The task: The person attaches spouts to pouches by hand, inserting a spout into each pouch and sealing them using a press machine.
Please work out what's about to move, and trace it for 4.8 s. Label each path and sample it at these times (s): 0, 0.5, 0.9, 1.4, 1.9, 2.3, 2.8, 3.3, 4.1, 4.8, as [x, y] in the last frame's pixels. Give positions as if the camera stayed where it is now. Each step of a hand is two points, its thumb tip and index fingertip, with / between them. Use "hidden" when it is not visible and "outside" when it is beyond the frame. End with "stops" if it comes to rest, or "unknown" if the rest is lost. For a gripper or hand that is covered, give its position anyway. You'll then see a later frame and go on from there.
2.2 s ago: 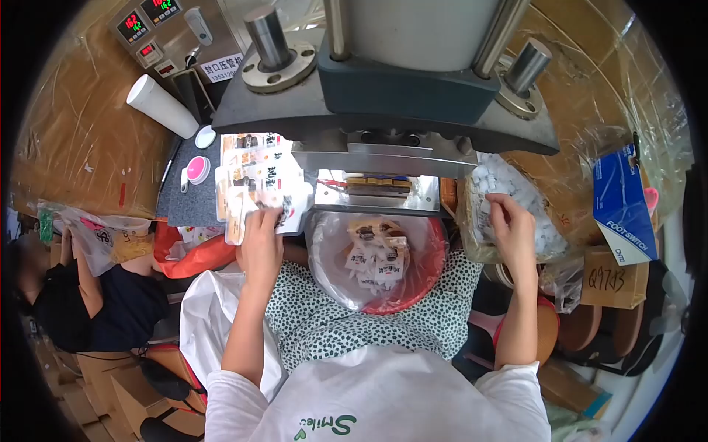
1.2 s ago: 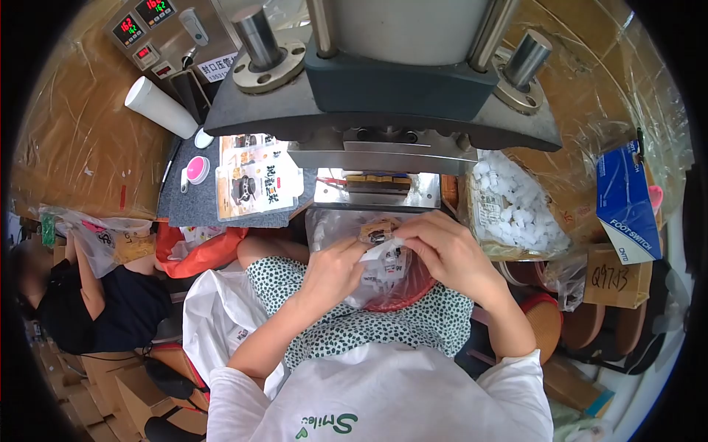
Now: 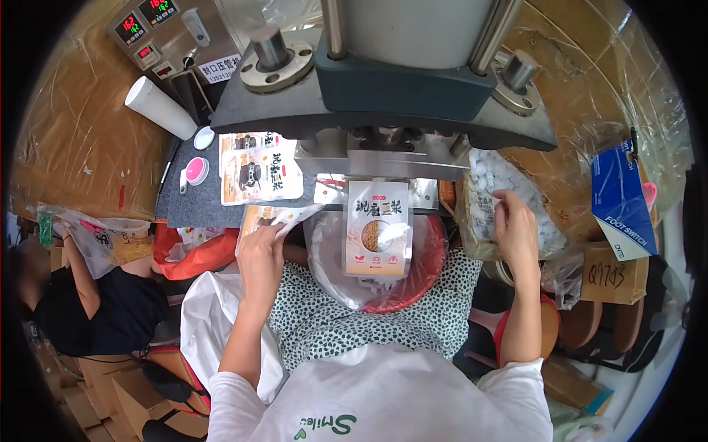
printed pouch: [272, 224] [307, 233] [354, 248] [377, 230] [372, 223] [372, 223] hidden hidden hidden hidden
printed pouch: [260, 177] [260, 177] [260, 177] [260, 177] [273, 207] [266, 201] [337, 247] [376, 230] [368, 228] hidden
printed pouch: hidden hidden hidden hidden hidden hidden [261, 190] [261, 190] [296, 238] [374, 249]
white plastic spout: hidden [480, 201] [379, 238] [378, 219] [378, 202] [377, 188] hidden hidden hidden hidden
white plastic spout: hidden hidden hidden hidden hidden [479, 199] [367, 230] hidden hidden hidden
white plastic spout: hidden hidden hidden hidden hidden hidden hidden hidden [350, 221] [395, 208]
left hand: [281, 236]/[282, 227] [307, 251]/[314, 236] [332, 266]/[343, 248] [372, 210]/[378, 217] [283, 228]/[282, 209] [282, 213]/[277, 197] [320, 261]/[328, 242] [372, 205]/[379, 212] [289, 253]/[300, 233] [365, 252]/[364, 245]
right hand: [496, 207]/[497, 196] [482, 208]/[484, 195] [394, 244]/[391, 230] [461, 209]/[468, 189] [483, 214]/[483, 197] [481, 212]/[479, 195] [365, 237]/[364, 219] [463, 214]/[468, 199] [372, 237]/[363, 223] [407, 222]/[405, 201]

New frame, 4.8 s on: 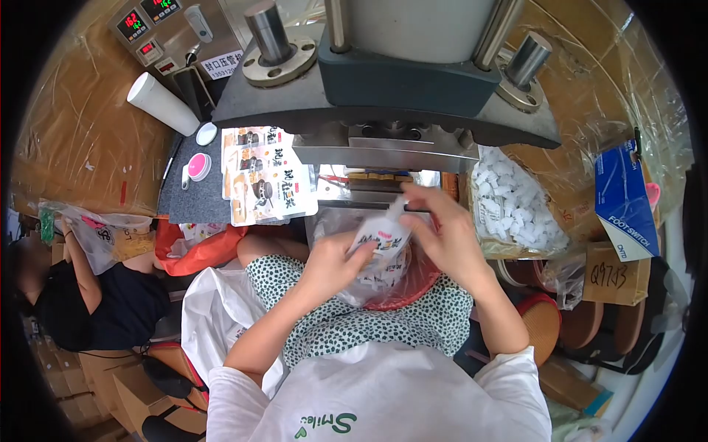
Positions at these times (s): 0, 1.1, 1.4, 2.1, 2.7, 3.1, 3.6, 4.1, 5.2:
printed pouch: [376, 245] [374, 197] hidden hidden hidden hidden hidden hidden hidden
printed pouch: [272, 192] [311, 237] [369, 247] [377, 224] hidden hidden hidden hidden hidden
printed pouch: hidden [260, 168] [260, 168] [273, 197] [307, 226] [373, 236] [381, 224] [381, 224] hidden
printed pouch: hidden hidden hidden hidden [269, 177] [269, 177] [272, 178] [320, 227] [383, 235]
white plastic spout: hidden [355, 232] [384, 195] hidden hidden hidden hidden hidden hidden
white plastic spout: hidden hidden hidden [484, 194] [380, 221] [380, 180] hidden hidden hidden
white plastic spout: hidden hidden hidden hidden hidden hidden [476, 202] [395, 226] hidden
left hand: [367, 248]/[366, 241] [303, 252]/[312, 237] [362, 236]/[361, 235] [293, 224]/[286, 200] [301, 241]/[309, 225] [368, 218]/[373, 227] [310, 208]/[291, 176] [305, 250]/[314, 230] [271, 132]/[266, 123]
right hand: [409, 219]/[408, 197] [368, 240]/[361, 224] [405, 214]/[406, 190] [483, 203]/[486, 189] [377, 232]/[376, 213] [431, 210]/[440, 183] [483, 211]/[484, 197] [405, 237]/[407, 221] [496, 224]/[498, 208]

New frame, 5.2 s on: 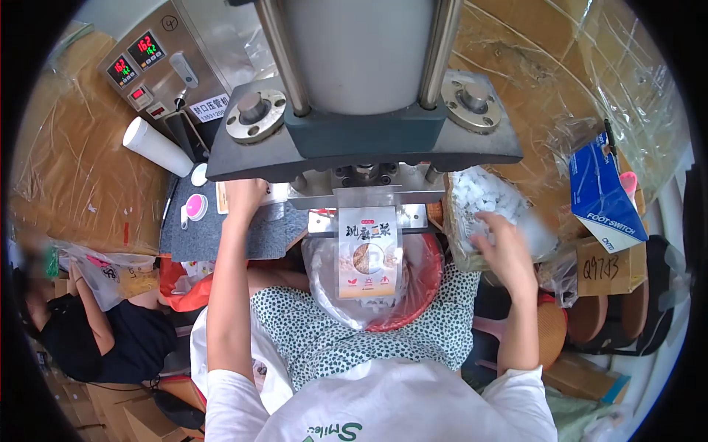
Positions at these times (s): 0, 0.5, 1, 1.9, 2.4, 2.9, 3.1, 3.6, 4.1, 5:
stack of printed pouches: [250, 196] [252, 212] stops
printed pouch: hidden hidden [244, 236] [302, 271] [359, 254] [351, 240] [351, 240] hidden hidden hidden
printed pouch: hidden hidden hidden [261, 236] [261, 236] [270, 259] [297, 266] [364, 252] [367, 252] hidden
printed pouch: hidden hidden hidden hidden hidden [255, 235] [255, 235] [255, 235] [268, 256] [369, 271]
white plastic spout: hidden [476, 216] [378, 255] [353, 270] hidden hidden hidden hidden hidden hidden
white plastic spout: hidden hidden hidden hidden [469, 217] [427, 233] [342, 250] hidden hidden hidden
white plastic spout: hidden hidden hidden hidden hidden hidden hidden hidden [452, 220] [379, 259]
left hand: [261, 171]/[256, 162] [298, 253]/[278, 226] [269, 250]/[265, 246] [325, 290]/[330, 275] [362, 232]/[368, 234] [275, 274]/[279, 258] [293, 283]/[300, 265] [366, 231]/[372, 233] [280, 272]/[274, 245] [366, 283]/[361, 279]
right hand: [481, 237]/[481, 221] [473, 222]/[477, 210] [376, 265]/[375, 249] [357, 278]/[350, 259] [464, 226]/[462, 207] [427, 245]/[423, 225] [358, 263]/[349, 251] [422, 246]/[423, 225] [457, 228]/[456, 212] [384, 270]/[377, 256]

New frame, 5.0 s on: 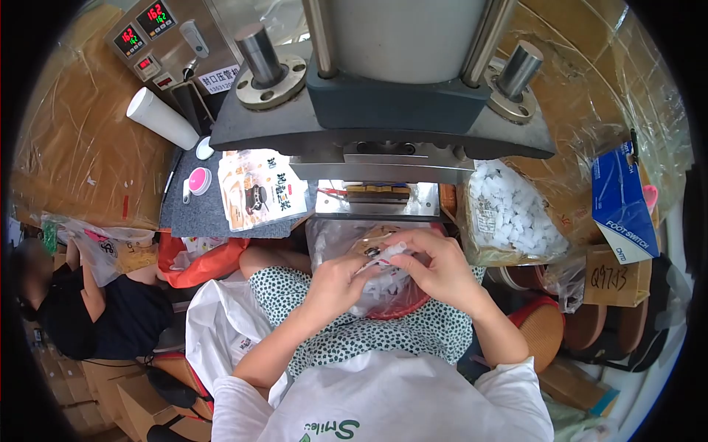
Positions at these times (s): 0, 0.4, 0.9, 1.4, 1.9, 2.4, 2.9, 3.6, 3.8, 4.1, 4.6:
printed pouch: [378, 257] [385, 251] [376, 247] [377, 237] [377, 237] hidden hidden hidden hidden hidden hidden
printed pouch: [264, 197] [264, 197] [264, 197] [271, 204] [317, 258] [375, 241] [376, 261] [376, 261] [376, 261] hidden hidden
printed pouch: hidden hidden hidden hidden [266, 197] [266, 197] [276, 214] [282, 241] [313, 246] [360, 265] [378, 238]
white plastic spout: [397, 248] [421, 237] [382, 193] [381, 191] [379, 190] hidden hidden hidden hidden hidden hidden
white plastic spout: hidden hidden hidden [479, 218] [373, 245] hidden hidden hidden hidden hidden hidden
white plastic spout: hidden hidden hidden hidden hidden hidden hidden [485, 205] [416, 240] [382, 252] hidden
left hand: [374, 270]/[368, 266] [383, 262]/[374, 257] [380, 225]/[384, 227] [305, 233]/[291, 203] [315, 272]/[326, 253] [377, 219]/[381, 221] [298, 241]/[289, 209] [292, 255]/[296, 241] [308, 263]/[317, 243] [344, 276]/[352, 263] [369, 222]/[369, 222]
right hand: [395, 258]/[389, 243] [420, 243]/[417, 228] [424, 245]/[428, 221] [481, 222]/[480, 214] [384, 255]/[379, 241] [434, 238]/[438, 215] [495, 230]/[503, 218] [483, 214]/[480, 199] [411, 249]/[411, 228] [383, 260]/[379, 239] [484, 216]/[488, 197]

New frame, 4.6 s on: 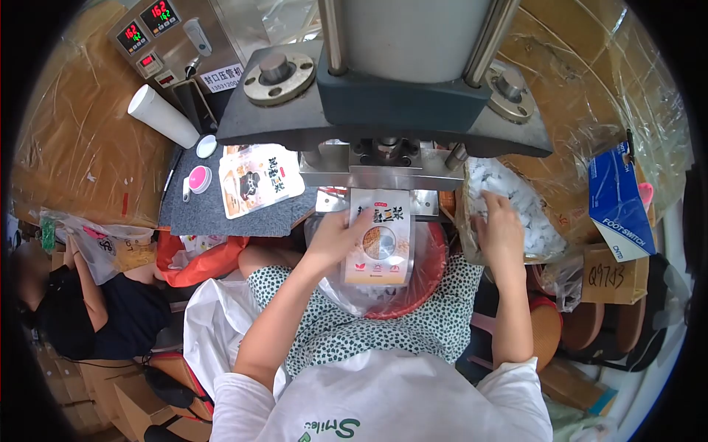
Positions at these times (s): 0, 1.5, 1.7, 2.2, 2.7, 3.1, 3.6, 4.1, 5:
printed pouch: [263, 182] [374, 250] [377, 238] [376, 234] hidden hidden hidden hidden hidden
printed pouch: hidden [274, 212] [274, 212] [277, 228] [356, 259] [380, 240] [381, 223] [381, 223] hidden
printed pouch: hidden hidden hidden [274, 191] [274, 191] [274, 191] [282, 214] [325, 254] [376, 236]
printed pouch: hidden hidden hidden hidden hidden hidden hidden [279, 195] [283, 217]
white plastic spout: hidden hidden hidden [466, 216] [383, 243] [382, 187] [382, 194] [382, 201] hidden
white plastic spout: hidden hidden hidden hidden hidden hidden [480, 211] [365, 247] hidden
left hand: [369, 221]/[369, 221] [371, 233]/[374, 240] [372, 214]/[379, 223] [285, 246]/[289, 234] [339, 274]/[345, 261] [375, 216]/[380, 222] [294, 237]/[286, 216] [329, 267]/[335, 256] [290, 238]/[290, 218]
right hand: [483, 215]/[487, 197] [417, 227]/[421, 202] [473, 224]/[476, 205] [457, 228]/[455, 214] [379, 256]/[373, 239] [439, 236]/[442, 206] [478, 219]/[482, 203] [375, 253]/[368, 231] [481, 219]/[485, 203]

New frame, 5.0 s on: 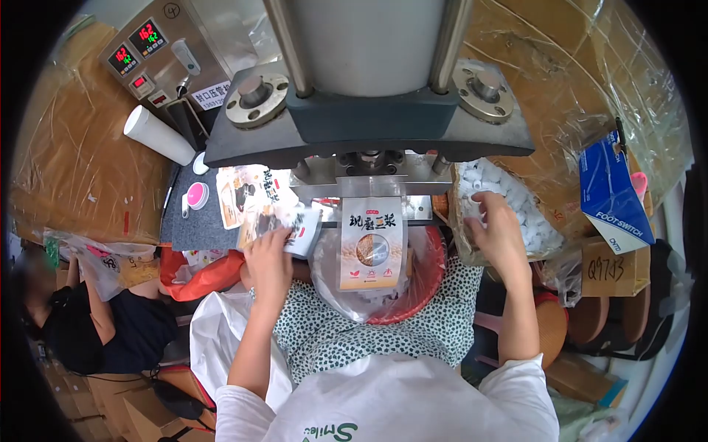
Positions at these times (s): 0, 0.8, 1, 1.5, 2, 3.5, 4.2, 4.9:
printed pouch: [279, 229] [365, 260] [367, 267] [371, 242] [371, 242] hidden hidden hidden
printed pouch: hidden [256, 195] [256, 195] [256, 195] [262, 229] [372, 266] [371, 244] hidden
printed pouch: hidden hidden hidden hidden hidden [272, 222] [273, 239] [367, 258]
white plastic spout: [476, 209] [387, 244] [374, 217] hidden hidden hidden hidden hidden
white plastic spout: hidden hidden hidden hidden [477, 202] [382, 213] hidden hidden
left hand: [287, 250]/[286, 230] [353, 272]/[355, 262] [364, 261]/[364, 261] [342, 218]/[340, 217] [272, 243]/[268, 234] [369, 253]/[367, 254] [283, 255]/[281, 231] [370, 247]/[371, 251]
right hand: [473, 220]/[476, 204] [380, 258]/[375, 240] [400, 235]/[407, 204] [468, 199]/[465, 182] [473, 208]/[475, 201] [408, 230]/[407, 211] [471, 207]/[473, 200] [408, 231]/[413, 204]

